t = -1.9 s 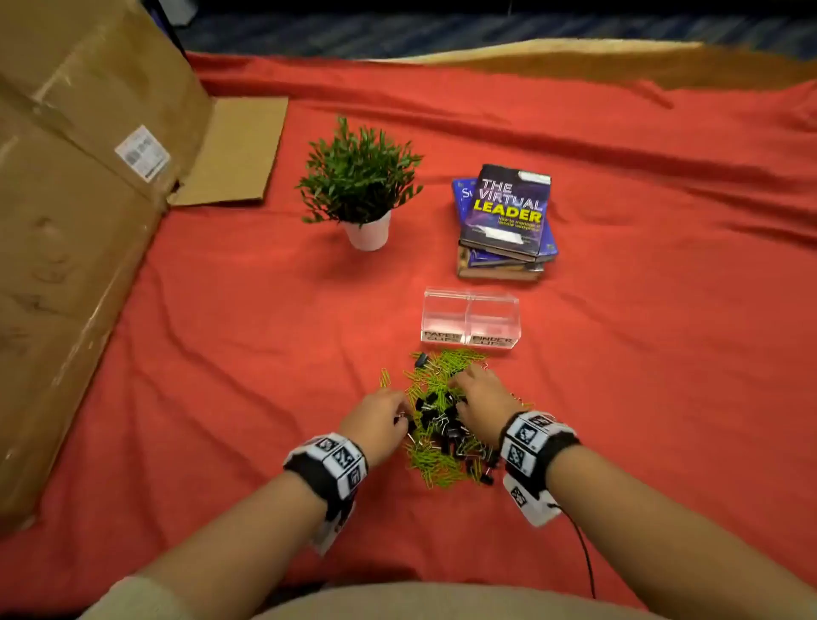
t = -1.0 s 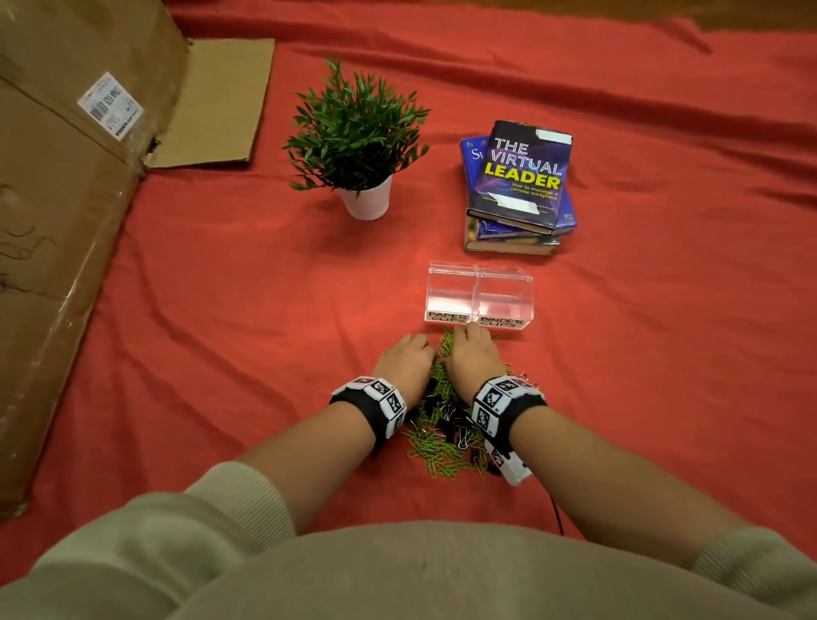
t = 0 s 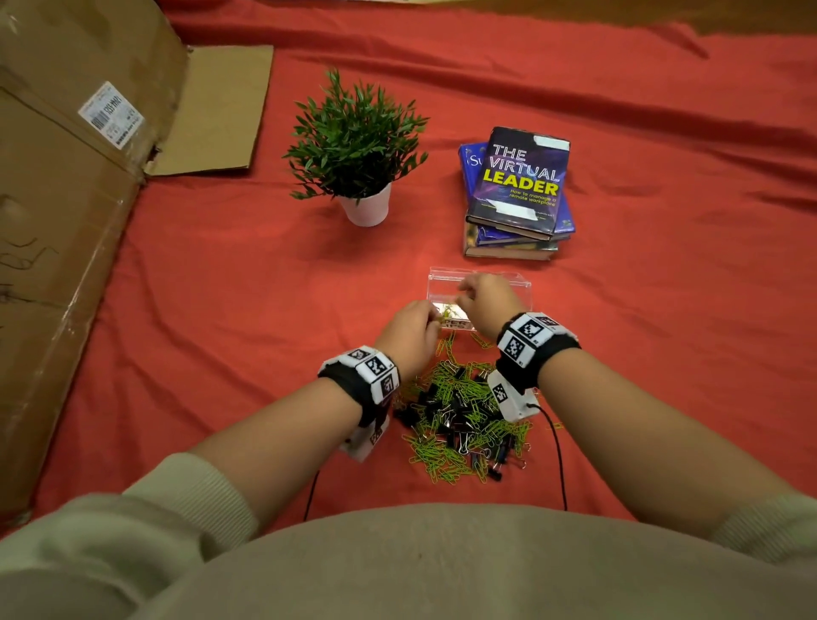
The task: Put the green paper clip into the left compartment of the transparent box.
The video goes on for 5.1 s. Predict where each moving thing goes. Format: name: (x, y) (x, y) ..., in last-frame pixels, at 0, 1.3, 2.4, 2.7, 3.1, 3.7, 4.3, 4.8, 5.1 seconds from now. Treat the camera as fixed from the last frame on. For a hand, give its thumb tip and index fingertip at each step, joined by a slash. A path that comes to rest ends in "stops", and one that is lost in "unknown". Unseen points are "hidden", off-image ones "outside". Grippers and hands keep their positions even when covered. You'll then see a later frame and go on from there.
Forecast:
bunch of green paper clips: hidden (466, 381) (449, 295) hidden hidden hidden hidden hidden hidden
bunch of green paper clips: hidden hidden hidden hidden hidden (449, 382) (449, 297) hidden hidden
left hand: (435, 318)/(438, 318) (445, 373)/(442, 362) (428, 360)/(439, 364) (439, 291)/(450, 293) (451, 312)/(460, 309) (441, 385)/(437, 367) (431, 383)/(436, 372) (434, 373)/(434, 363) (429, 368)/(432, 363)
right hand: (459, 294)/(460, 291) (474, 385)/(478, 379) (454, 297)/(462, 296) (468, 332)/(461, 331) (458, 380)/(459, 349) (459, 388)/(457, 382) (457, 299)/(457, 299) (465, 367)/(447, 347) (477, 382)/(467, 372)

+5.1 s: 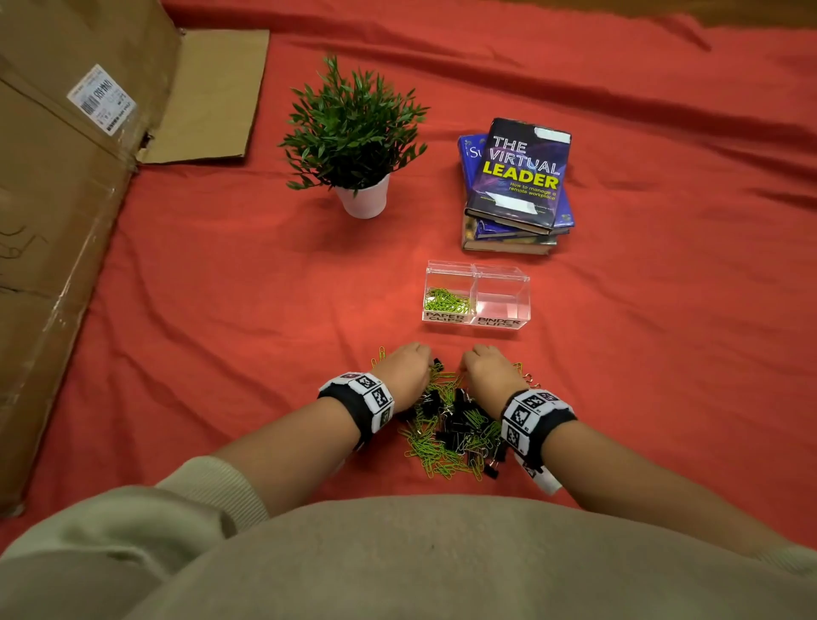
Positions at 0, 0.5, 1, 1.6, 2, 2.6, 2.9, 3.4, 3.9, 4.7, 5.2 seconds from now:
left hand: (427, 362)/(429, 357) (447, 285)/(447, 285) (438, 316)/(441, 308) (386, 375)/(389, 357) (376, 375)/(376, 365) (399, 383)/(399, 355) (401, 383)/(403, 370) (401, 375)/(404, 366) (446, 300)/(444, 295) (421, 396)/(414, 373) (405, 386)/(408, 383)
right hand: (474, 376)/(464, 366) (458, 392)/(451, 382) (461, 337)/(458, 334) (433, 358)/(420, 352) (459, 360)/(453, 342) (430, 394)/(425, 380) (431, 394)/(428, 389) (453, 293)/(454, 287) (470, 376)/(462, 369) (441, 394)/(445, 383) (436, 405)/(438, 398)

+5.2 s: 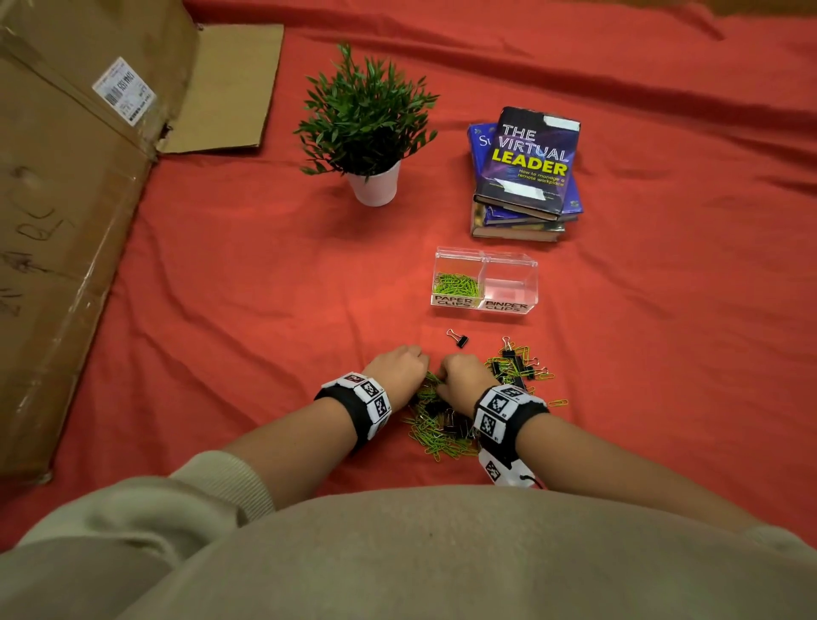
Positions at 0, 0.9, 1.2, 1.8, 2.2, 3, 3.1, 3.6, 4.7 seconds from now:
bunch of green paper clips: hidden (443, 326) (463, 268) hidden hidden hidden hidden hidden hidden
bunch of green paper clips: hidden hidden hidden hidden (425, 384) (457, 306) (460, 280) hidden hidden
left hand: (414, 368)/(416, 365) (437, 326)/(437, 324) (456, 270)/(453, 268) (395, 346)/(403, 345) (398, 374)/(400, 366) (419, 381)/(411, 365) (422, 389)/(409, 368) (390, 383)/(401, 372) (406, 371)/(409, 362)
right hand: (443, 386)/(446, 380) (462, 274)/(463, 277) (479, 295)/(478, 302) (462, 362)/(461, 357) (427, 394)/(431, 378) (456, 307)/(458, 314) (464, 283)/(468, 291) (417, 377)/(413, 364) (454, 399)/(439, 380)

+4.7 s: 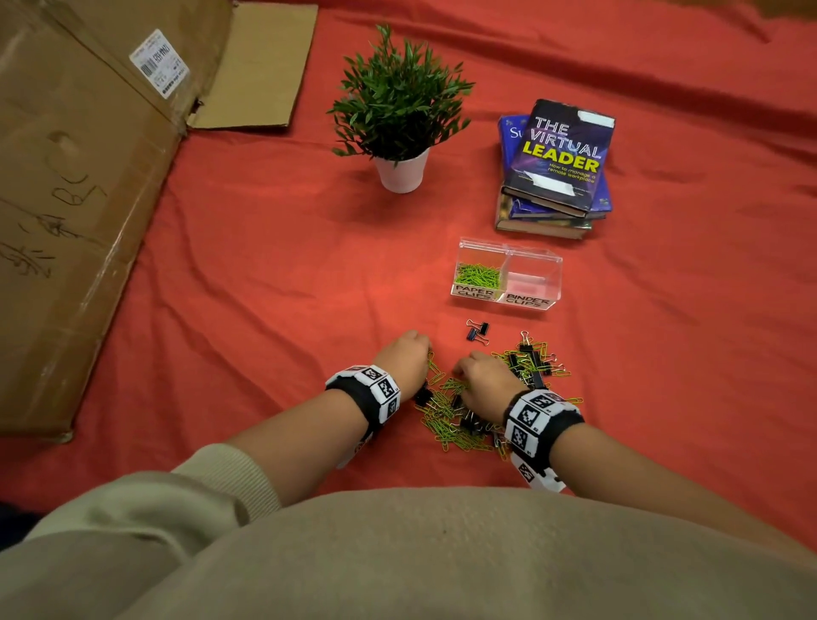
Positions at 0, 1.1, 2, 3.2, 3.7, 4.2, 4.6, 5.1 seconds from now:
left hand: (423, 358)/(426, 349) (438, 363)/(434, 357) (455, 293)/(456, 291) (410, 352)/(407, 345) (472, 313)/(481, 307) (459, 316)/(468, 306) (450, 324)/(451, 325) (481, 266)/(488, 261)
right hand: (468, 389)/(454, 369) (495, 266)/(500, 273) (472, 364)/(477, 361) (517, 346)/(538, 350) (537, 337)/(528, 335) (524, 353)/(524, 356) (501, 265)/(492, 266) (494, 336)/(486, 336)

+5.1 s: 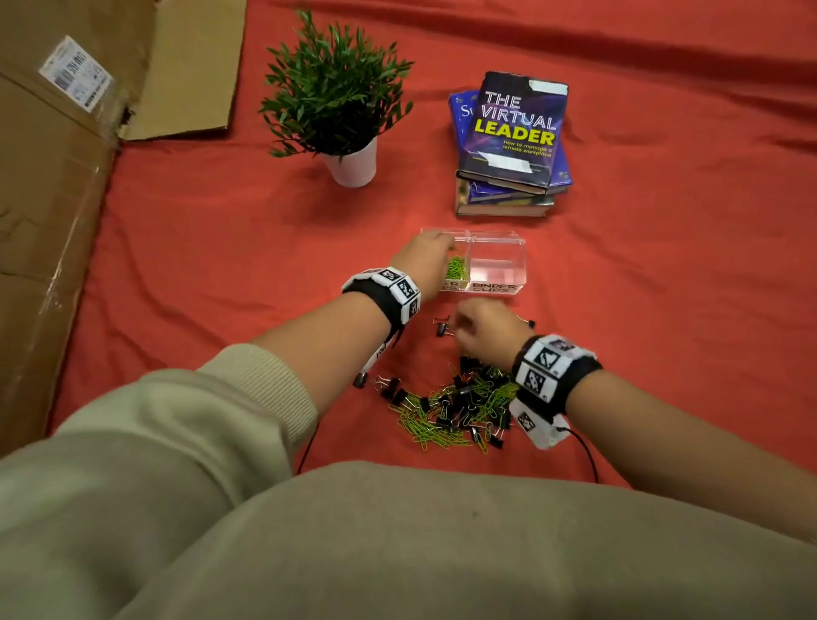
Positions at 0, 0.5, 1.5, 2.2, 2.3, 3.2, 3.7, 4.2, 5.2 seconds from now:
bunch of green paper clips: hidden hidden (433, 431) (418, 417) (420, 424) (429, 391) (433, 257) hidden hidden
left hand: (441, 257)/(448, 251) (386, 405)/(398, 387) (425, 403)/(413, 378) (404, 419)/(408, 390) (403, 420)/(412, 392) (401, 420)/(397, 402) (401, 407)/(401, 403) (441, 266)/(441, 265) (395, 416)/(381, 396)
right hand: (460, 330)/(453, 331) (455, 372)/(448, 357) (458, 374)/(453, 361) (416, 441)/(421, 387) (412, 449)/(421, 390) (436, 397)/(436, 397) (437, 262)/(441, 263) (466, 339)/(463, 341) (453, 421)/(449, 413)

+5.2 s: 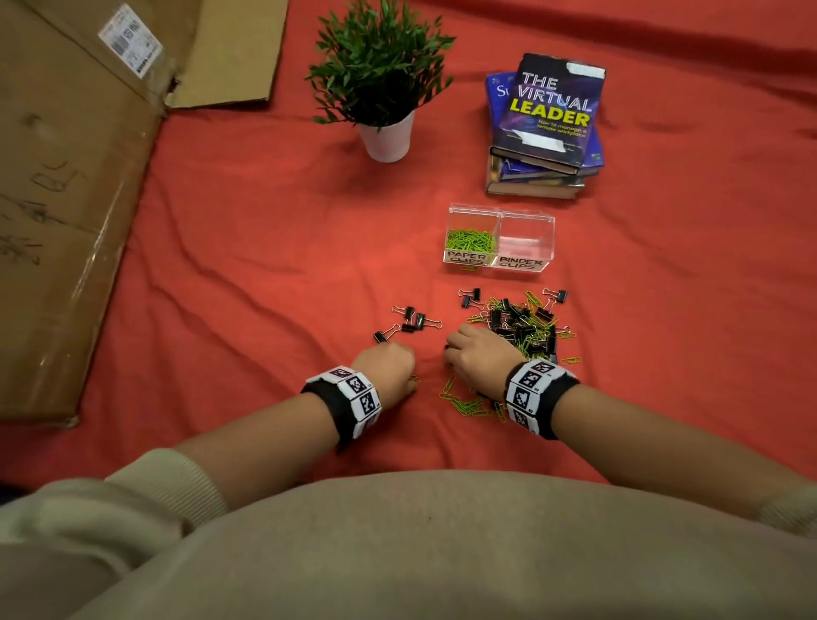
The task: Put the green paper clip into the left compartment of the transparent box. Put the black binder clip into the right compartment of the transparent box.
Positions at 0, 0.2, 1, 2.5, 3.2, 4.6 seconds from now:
left hand: (418, 380)/(404, 361) (416, 371)/(412, 360) (441, 353)/(452, 363) (445, 368)/(439, 361) (478, 220)/(474, 217) (472, 277)/(480, 283)
right hand: (474, 389)/(470, 379) (478, 383)/(474, 371) (480, 389)/(478, 383) (486, 243)/(489, 250) (478, 312)/(479, 303) (542, 312)/(536, 287)

